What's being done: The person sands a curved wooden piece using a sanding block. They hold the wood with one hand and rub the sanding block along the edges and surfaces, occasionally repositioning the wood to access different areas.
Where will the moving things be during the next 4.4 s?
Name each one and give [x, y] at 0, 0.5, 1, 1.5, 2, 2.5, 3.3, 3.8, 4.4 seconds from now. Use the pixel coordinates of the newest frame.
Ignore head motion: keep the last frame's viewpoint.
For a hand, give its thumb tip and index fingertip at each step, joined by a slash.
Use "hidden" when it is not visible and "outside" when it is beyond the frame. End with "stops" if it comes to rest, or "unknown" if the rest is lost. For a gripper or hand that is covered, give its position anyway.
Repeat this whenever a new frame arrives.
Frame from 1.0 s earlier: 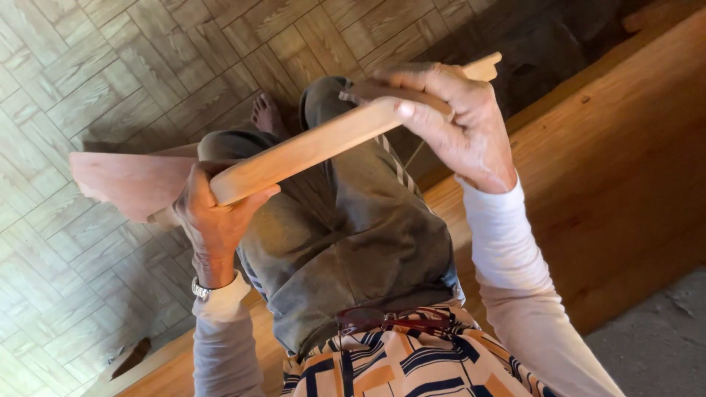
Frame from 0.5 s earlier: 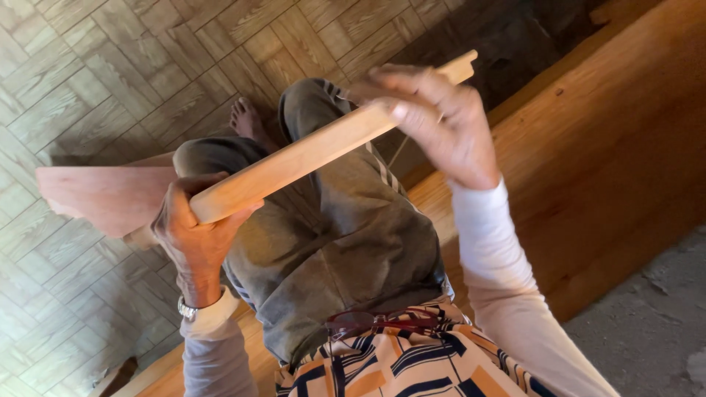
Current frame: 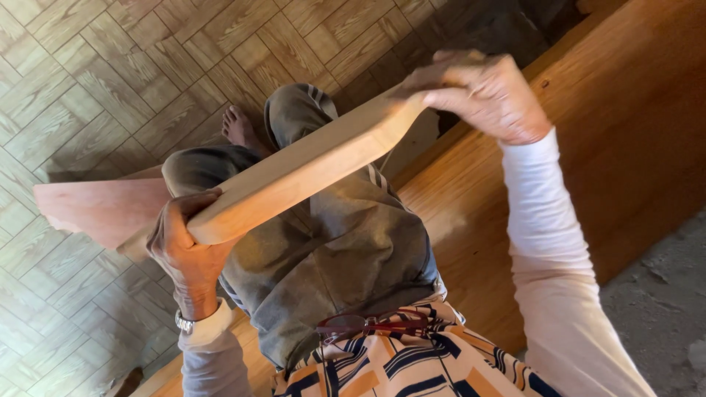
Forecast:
curved light wooden board: [322, 158] [310, 155] [315, 156] [306, 179] [300, 170] [286, 171] [292, 166] [287, 148] [305, 170]
reddish sandpaper piece: [439, 77] [436, 62] [429, 57] [437, 80] [424, 115] [436, 107] [433, 50] [434, 48] [461, 15]
left hand: [242, 205]/[210, 202] [241, 209]/[197, 198] [244, 205]/[206, 200] [215, 219]/[223, 222] [215, 218]/[220, 213] [234, 213]/[218, 208] [250, 204]/[215, 203] [255, 197]/[205, 190] [302, 209]/[275, 201]
right hand: [423, 101]/[410, 85] [435, 68]/[422, 57] [423, 68]/[401, 56] [438, 95]/[417, 92] [424, 132]/[400, 114] [425, 126]/[410, 98] [434, 68]/[422, 30] [431, 60]/[430, 27] [460, 25]/outside

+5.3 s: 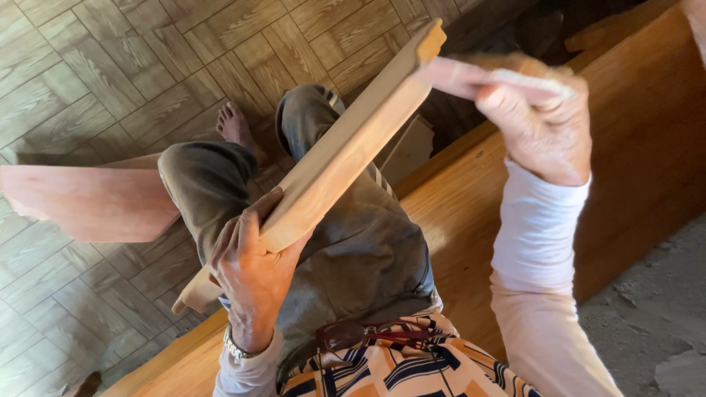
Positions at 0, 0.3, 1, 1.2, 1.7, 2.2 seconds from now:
reddish sandpaper piece: [491, 83] [423, 62] [432, 76] [431, 65] [442, 73] [434, 72]
right hand: [480, 99]/[477, 74] [426, 76]/[406, 49] [428, 97]/[419, 63] [433, 79]/[421, 50] [443, 85]/[431, 57] [436, 83]/[422, 55]

